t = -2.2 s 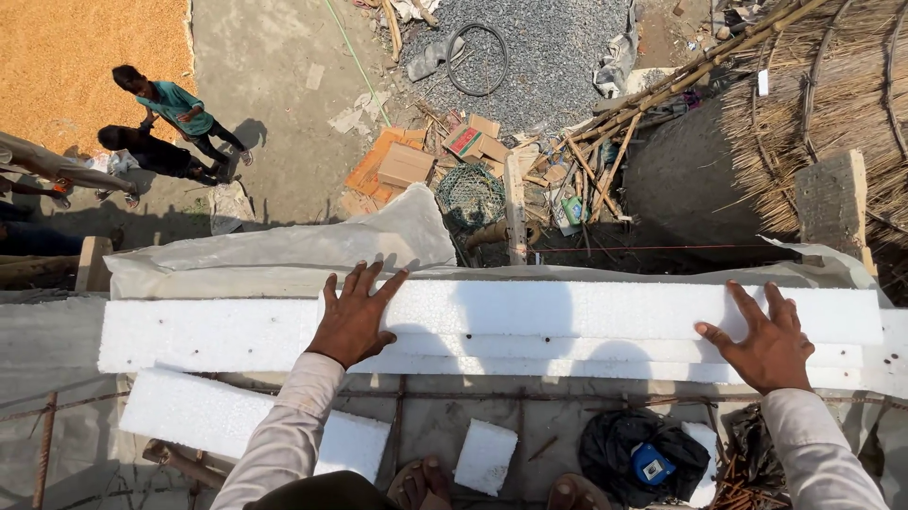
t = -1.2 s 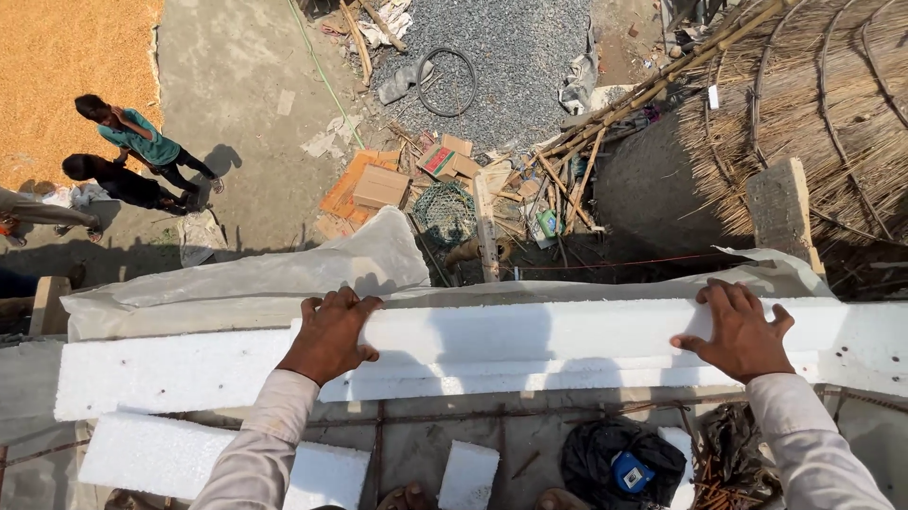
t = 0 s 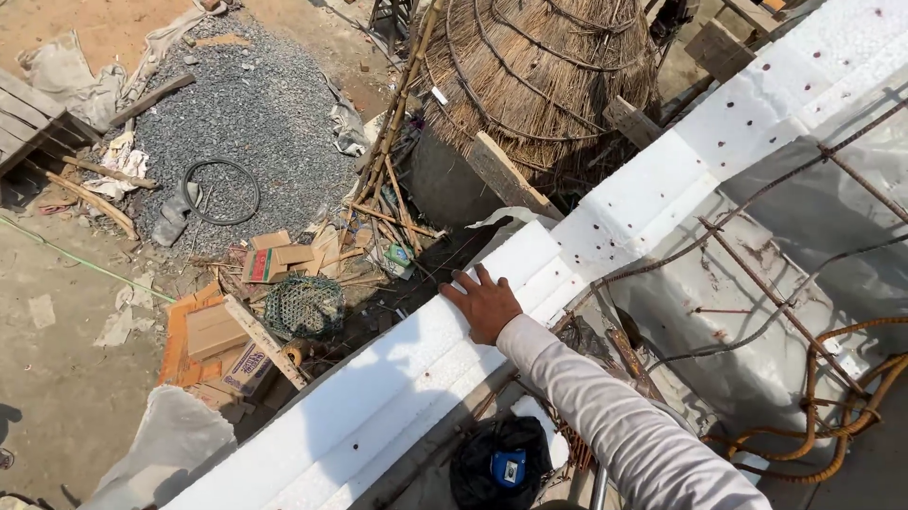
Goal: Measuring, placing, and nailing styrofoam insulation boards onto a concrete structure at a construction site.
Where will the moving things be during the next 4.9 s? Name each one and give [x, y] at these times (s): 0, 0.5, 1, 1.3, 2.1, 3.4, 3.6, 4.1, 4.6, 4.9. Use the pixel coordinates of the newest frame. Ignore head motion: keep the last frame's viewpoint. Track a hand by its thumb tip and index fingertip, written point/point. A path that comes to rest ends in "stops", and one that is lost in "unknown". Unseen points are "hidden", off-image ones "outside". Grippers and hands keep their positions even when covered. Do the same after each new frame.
long white styrofoam board: [380, 375] [383, 376] [369, 373] [374, 371] [363, 380] stops
blue tape measure: [508, 468] [508, 468] [508, 468] [508, 468] [508, 468] [486, 471] [515, 452] [463, 425] [427, 403] [423, 407]
right hand: [477, 329]/[444, 288] [480, 329]/[442, 291] [470, 327]/[436, 289] [467, 332]/[436, 295] [482, 330]/[469, 282] [480, 490]/[490, 434] [512, 481]/[517, 424] [477, 417]/[461, 403] [422, 418]/[424, 382] [419, 423]/[422, 391]

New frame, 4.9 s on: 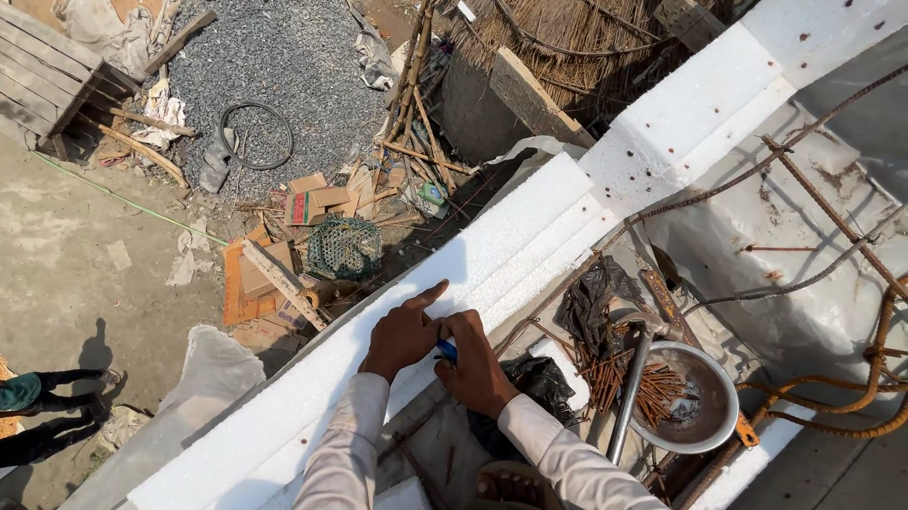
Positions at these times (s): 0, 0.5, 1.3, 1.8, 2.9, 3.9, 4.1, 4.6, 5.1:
blue tape measure: [447, 350] [494, 372] [576, 401] [675, 309] [662, 301] stops
right hand: [444, 365]/[446, 333] [479, 365]/[492, 361] [568, 397]/[567, 395] [663, 305]/[664, 299] [653, 298]/[656, 292] stops

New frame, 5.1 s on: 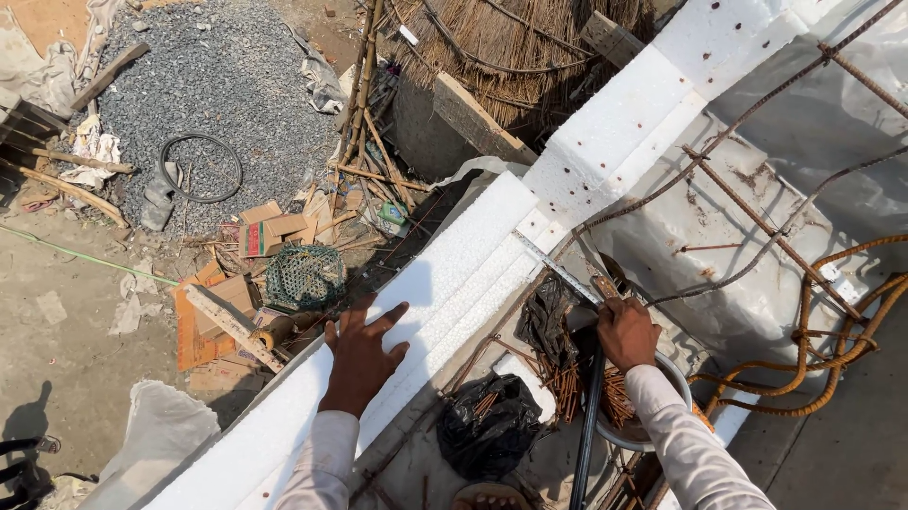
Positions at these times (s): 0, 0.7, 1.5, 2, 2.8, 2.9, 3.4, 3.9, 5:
blue tape measure: [610, 313] [609, 312] [506, 410] [426, 488] stops
right hand: [603, 309]/[604, 305] [603, 309]/[605, 303] [487, 477]/[483, 428] [522, 419]/[519, 405] [636, 383]/[635, 369] [636, 382]/[632, 370] [613, 398]/[602, 372] [652, 397]/[624, 370] [567, 324]/[566, 310]

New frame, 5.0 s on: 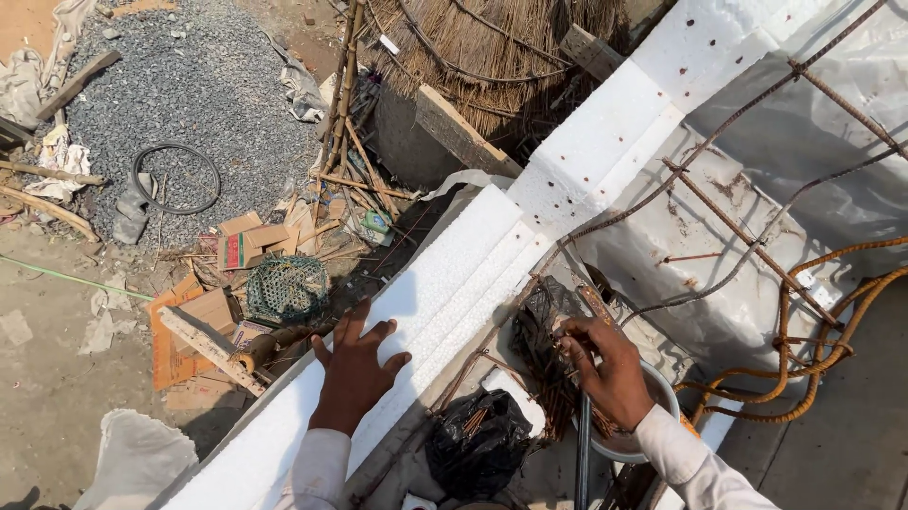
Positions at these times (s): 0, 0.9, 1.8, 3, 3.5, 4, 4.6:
steel claw hammer: [585, 422] [585, 422] [585, 422] [583, 414] [586, 421] [609, 349] [544, 288]
rusty nail: [562, 341] [500, 216] stops
right hand: [566, 340]/[565, 325] [517, 211]/[512, 200] [514, 234]/[501, 217] [581, 402]/[601, 392] [574, 405]/[592, 396] [590, 323]/[577, 322] [530, 267]/[533, 266]

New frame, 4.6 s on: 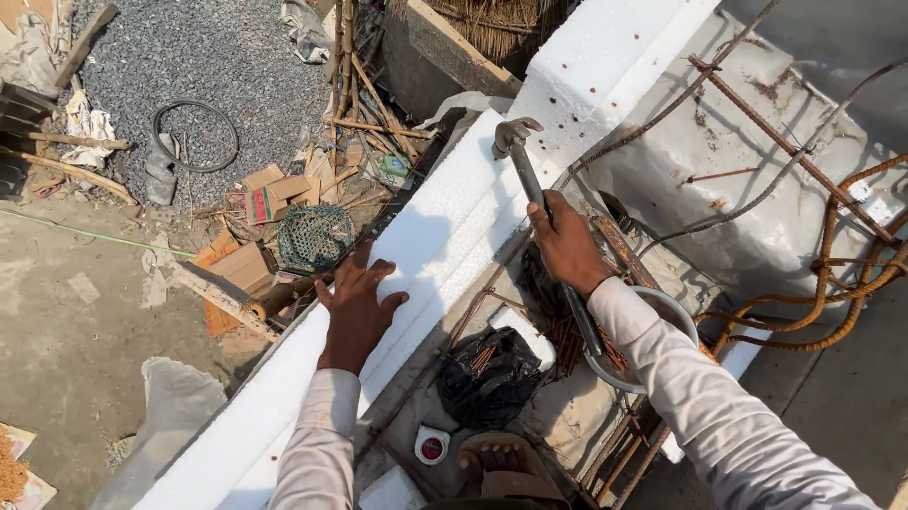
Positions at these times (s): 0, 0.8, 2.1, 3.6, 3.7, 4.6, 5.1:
blue tape measure: [431, 446] [431, 446] [431, 446] hidden hidden outside outside
steel claw hammer: [545, 224] [534, 223] [557, 383] [539, 383] [539, 383] hidden hidden
left hand: [405, 299]/[392, 274] [405, 297]/[390, 269] [404, 295]/[392, 266] outside/[278, 488] outside [314, 501]/[290, 476] outside
right hand: [533, 202]/[539, 202] [526, 203]/[531, 203] [564, 400]/[570, 380] [422, 455]/[415, 444] [444, 450]/[417, 436] [323, 488]/[319, 478] [253, 481]/[248, 473]

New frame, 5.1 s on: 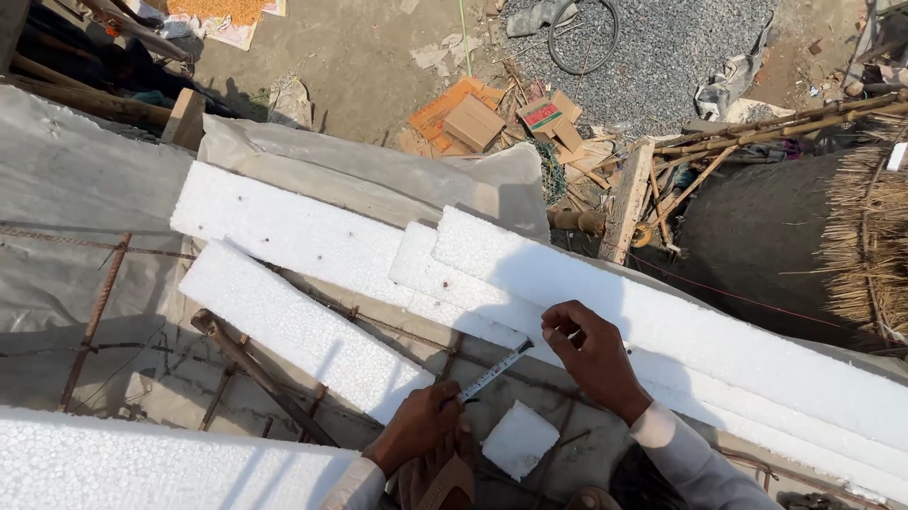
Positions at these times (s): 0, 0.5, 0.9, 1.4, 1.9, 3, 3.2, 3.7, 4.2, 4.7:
blue tape measure: [445, 405] [444, 381] [443, 382] [443, 384] [443, 383] [464, 400] stops
left hand: [457, 401]/[456, 402] [451, 374]/[454, 383] [453, 377]/[457, 389] [453, 375]/[458, 389] [452, 375]/[458, 386] [485, 408]/[487, 385] [505, 308]/[513, 287] [514, 283]/[521, 269] stops
right hand: [549, 331]/[549, 320] [547, 325]/[535, 261] [544, 329]/[532, 262] [544, 329]/[532, 260] [543, 327]/[531, 261] [540, 329]/[528, 261] [538, 330]/[527, 263] [602, 350]/[616, 309] [659, 441]/[655, 432] [668, 387]/[664, 373]

